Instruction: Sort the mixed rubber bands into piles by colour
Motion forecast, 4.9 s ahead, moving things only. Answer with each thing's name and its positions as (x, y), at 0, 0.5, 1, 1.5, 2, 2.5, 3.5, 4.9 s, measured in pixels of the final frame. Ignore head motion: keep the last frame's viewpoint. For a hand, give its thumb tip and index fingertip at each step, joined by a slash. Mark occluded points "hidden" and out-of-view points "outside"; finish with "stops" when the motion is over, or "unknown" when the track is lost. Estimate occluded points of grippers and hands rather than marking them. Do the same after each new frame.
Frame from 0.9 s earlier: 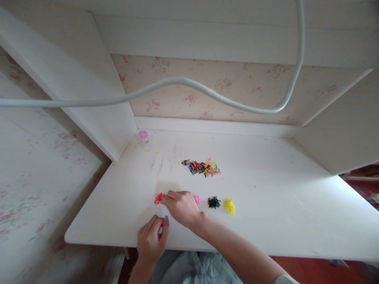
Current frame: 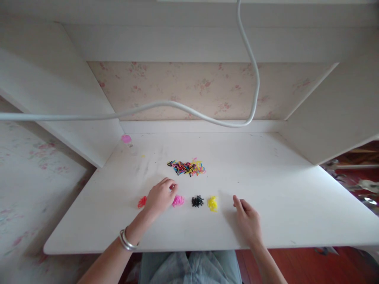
red rubber band: hidden hidden (179, 168) (173, 170) (146, 192) hidden hidden hidden
pink rubber band: hidden hidden hidden hidden hidden hidden (204, 172) (185, 200)
left hand: (175, 185)/(176, 188) (181, 170)/(180, 168) (180, 169)/(178, 170) (173, 170)/(172, 170) (144, 198)/(143, 197) (141, 207)/(139, 204) stops
right hand: (235, 199)/(233, 210) (235, 199)/(233, 211) (234, 200)/(234, 212) (235, 201)/(234, 213) (233, 202)/(232, 212) (235, 200)/(234, 209) (207, 174)/(205, 173) (188, 202)/(187, 206)

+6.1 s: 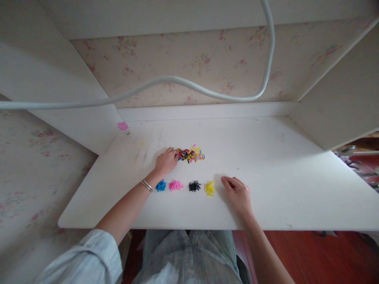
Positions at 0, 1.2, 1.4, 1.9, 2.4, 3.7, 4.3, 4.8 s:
red rubber band: (177, 155) (141, 185) (139, 188) hidden hidden hidden hidden hidden
yellow rubber band: hidden hidden hidden hidden hidden (202, 146) (206, 151) (212, 172)
left hand: (178, 155)/(178, 155) (139, 190)/(140, 186) (132, 197)/(136, 189) (135, 191)/(137, 185) (135, 197)/(134, 197) (137, 197)/(135, 196) stops
right hand: (224, 179)/(221, 180) (220, 181)/(219, 183) (219, 182)/(219, 183) (220, 180)/(218, 181) (206, 158)/(205, 157) (205, 146)/(203, 148) (209, 148)/(208, 150) (216, 174)/(213, 172)

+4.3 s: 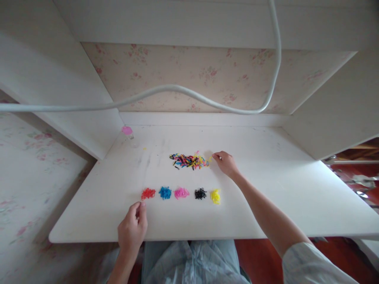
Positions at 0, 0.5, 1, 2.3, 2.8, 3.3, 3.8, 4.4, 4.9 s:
yellow rubber band: (210, 158) (221, 180) (218, 194) hidden hidden hidden hidden hidden hidden
yellow rubber band: hidden hidden hidden (190, 163) (219, 193) hidden hidden hidden hidden
black rubber band: hidden hidden hidden hidden hidden hidden hidden (192, 167) (196, 175)
left hand: (144, 206)/(140, 205) (145, 207)/(143, 206) (184, 183)/(183, 183) (190, 165)/(189, 164) (221, 196)/(218, 197) (202, 196)/(202, 195) (151, 211)/(151, 218) (155, 213)/(154, 221) (155, 214)/(154, 222)
right hand: (214, 155)/(212, 157) (225, 182)/(221, 180) (221, 199)/(216, 197) (230, 195)/(224, 195) (231, 194)/(225, 194) (230, 194)/(225, 195) (214, 183)/(210, 184) (193, 169)/(193, 171) (200, 178)/(198, 180)

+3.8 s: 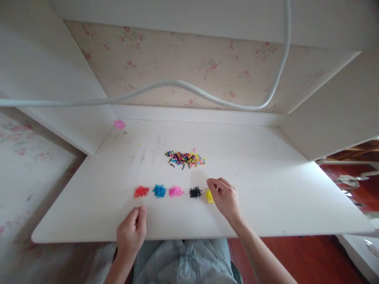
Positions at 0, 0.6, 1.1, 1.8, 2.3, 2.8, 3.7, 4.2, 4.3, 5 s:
black rubber band: hidden (188, 165) (192, 174) (192, 186) hidden hidden hidden hidden hidden hidden
black rubber band: (172, 165) (172, 165) (172, 165) (172, 165) (172, 165) (172, 165) (177, 173) (191, 189) (191, 189) hidden
left hand: (144, 210)/(143, 218) (148, 213)/(147, 221) (148, 213)/(146, 222) (149, 213)/(147, 221) (152, 210)/(151, 216) (175, 173)/(173, 173) (176, 179)/(175, 179) (191, 190)/(189, 193) (191, 190)/(189, 193) (153, 203)/(151, 198)
right hand: (210, 182)/(206, 183) (189, 167)/(189, 169) (196, 177)/(194, 179) (198, 186)/(194, 190) (213, 187)/(208, 187) (227, 194)/(221, 193) (228, 192)/(222, 191) (228, 192)/(222, 192) (229, 192)/(222, 191) (217, 184)/(212, 185)

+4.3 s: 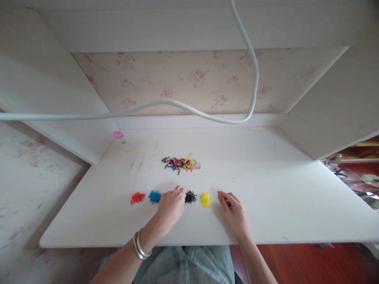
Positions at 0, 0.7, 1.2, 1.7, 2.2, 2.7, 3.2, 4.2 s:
black rubber band: (178, 172) (178, 172) (178, 173) (181, 177) (187, 193) hidden hidden hidden
black rubber band: hidden hidden hidden hidden hidden hidden (175, 170) (186, 189)
left hand: (183, 194)/(182, 198) (146, 208)/(145, 204) (141, 213)/(142, 210) stops
right hand: (220, 195)/(216, 195) (207, 188)/(204, 189) (177, 175)/(179, 177) (181, 176)/(181, 181) (189, 192)/(188, 197) (185, 184)/(184, 188) (176, 171)/(177, 172) (190, 187)/(189, 193)

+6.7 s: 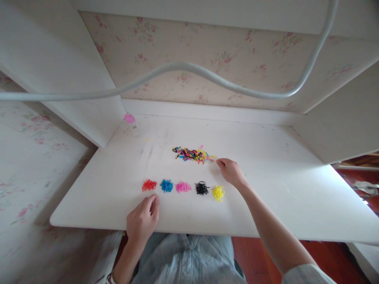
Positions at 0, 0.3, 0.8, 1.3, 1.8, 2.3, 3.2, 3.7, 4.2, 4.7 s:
yellow rubber band: (214, 159) (216, 161) (222, 188) hidden hidden hidden hidden hidden hidden hidden
red rubber band: hidden hidden hidden hidden hidden hidden (185, 154) (156, 168) (145, 183) hidden
left hand: (156, 201)/(156, 198) (156, 201)/(156, 198) (157, 201)/(157, 198) (171, 204)/(173, 199) (205, 168)/(200, 168) (200, 162)/(197, 161) (183, 160)/(185, 158) (153, 173)/(151, 171) (142, 187)/(140, 185) (140, 188)/(138, 186)
right hand: (219, 161)/(216, 165) (222, 163)/(218, 165) (227, 192)/(223, 190) (231, 195)/(225, 192) (237, 192)/(231, 191) (239, 191)/(231, 191) (236, 192)/(229, 191) (228, 174)/(225, 173) (217, 162)/(214, 161) (216, 162)/(212, 162)

